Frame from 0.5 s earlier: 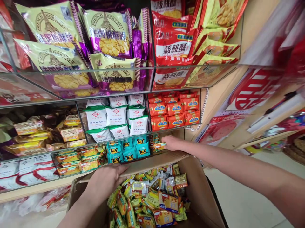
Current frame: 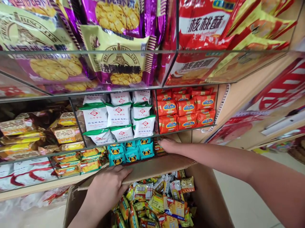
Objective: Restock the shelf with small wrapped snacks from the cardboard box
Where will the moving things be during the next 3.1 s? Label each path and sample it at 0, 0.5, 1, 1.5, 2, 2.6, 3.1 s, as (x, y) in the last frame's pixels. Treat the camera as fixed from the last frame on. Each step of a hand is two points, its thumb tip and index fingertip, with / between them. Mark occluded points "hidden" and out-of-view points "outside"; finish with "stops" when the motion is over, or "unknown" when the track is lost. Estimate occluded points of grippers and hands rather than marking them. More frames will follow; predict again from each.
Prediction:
yellow-green wrapped snack: hidden hidden hidden hidden (162, 211) (165, 221) (181, 189)
left hand: (124, 180)/(132, 170) (123, 180)/(131, 170) (121, 187)/(133, 172) (126, 182)/(131, 174) (147, 227)/(151, 207) (149, 210)/(156, 201) (138, 201)/(140, 202)

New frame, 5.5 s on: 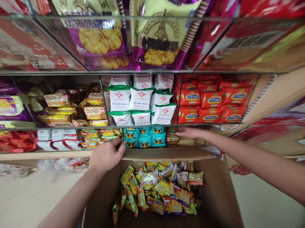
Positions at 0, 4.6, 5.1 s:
left hand: (125, 143)/(124, 145) (136, 152)/(136, 150) unknown
right hand: (176, 133)/(176, 134) (200, 139)/(197, 141) (211, 142)/(208, 144)

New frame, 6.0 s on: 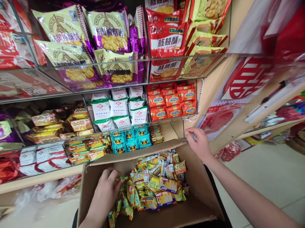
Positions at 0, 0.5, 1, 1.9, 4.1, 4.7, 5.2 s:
yellow-green wrapped snack: (122, 179) (154, 185) (155, 171) (176, 135) hidden hidden hidden
left hand: (121, 179)/(122, 178) (145, 172)/(143, 186) (142, 167)/(151, 169) (121, 162)/(122, 155) (108, 154)/(107, 159) (136, 186)/(139, 171) (147, 161)/(148, 153)
right hand: (184, 135)/(182, 137) (161, 163)/(167, 176) (165, 170)/(164, 173) (182, 139)/(181, 132) (169, 123)/(168, 125) (202, 154)/(195, 156) (200, 157)/(196, 161)

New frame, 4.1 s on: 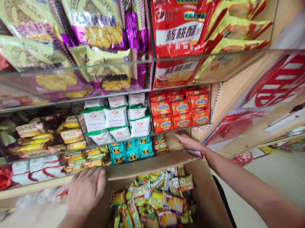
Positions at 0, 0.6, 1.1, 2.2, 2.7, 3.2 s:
yellow-green wrapped snack: hidden hidden hidden (137, 175) (160, 207) (175, 211)
left hand: (105, 172)/(104, 176) (137, 206)/(141, 186) (150, 175)/(151, 165) (137, 179)/(138, 177) (148, 200)/(147, 192) (155, 206)/(158, 197)
right hand: (176, 133)/(174, 133) (217, 175)/(207, 176) (215, 180)/(209, 182) (222, 193)/(219, 188) (172, 190)/(170, 202) (188, 211)/(179, 205)

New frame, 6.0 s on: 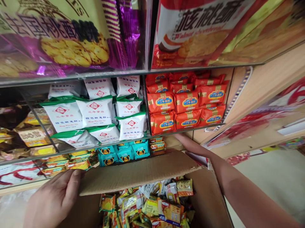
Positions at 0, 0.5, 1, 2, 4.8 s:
left hand: (77, 174)/(78, 181) (79, 174)/(80, 179) (80, 173)/(81, 177) (145, 209)/(145, 199) (98, 163)/(97, 166)

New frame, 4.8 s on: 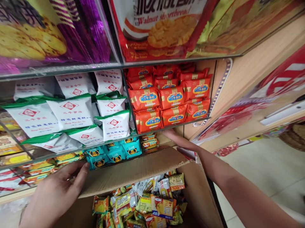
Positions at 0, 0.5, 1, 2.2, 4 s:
left hand: (85, 167)/(84, 171) (85, 167)/(85, 170) (86, 165)/(87, 169) outside/(155, 227) (83, 173)/(84, 176)
right hand: (155, 125)/(155, 123) (157, 128)/(157, 126) (171, 128)/(165, 130) (176, 209)/(168, 220) (159, 128)/(159, 126)

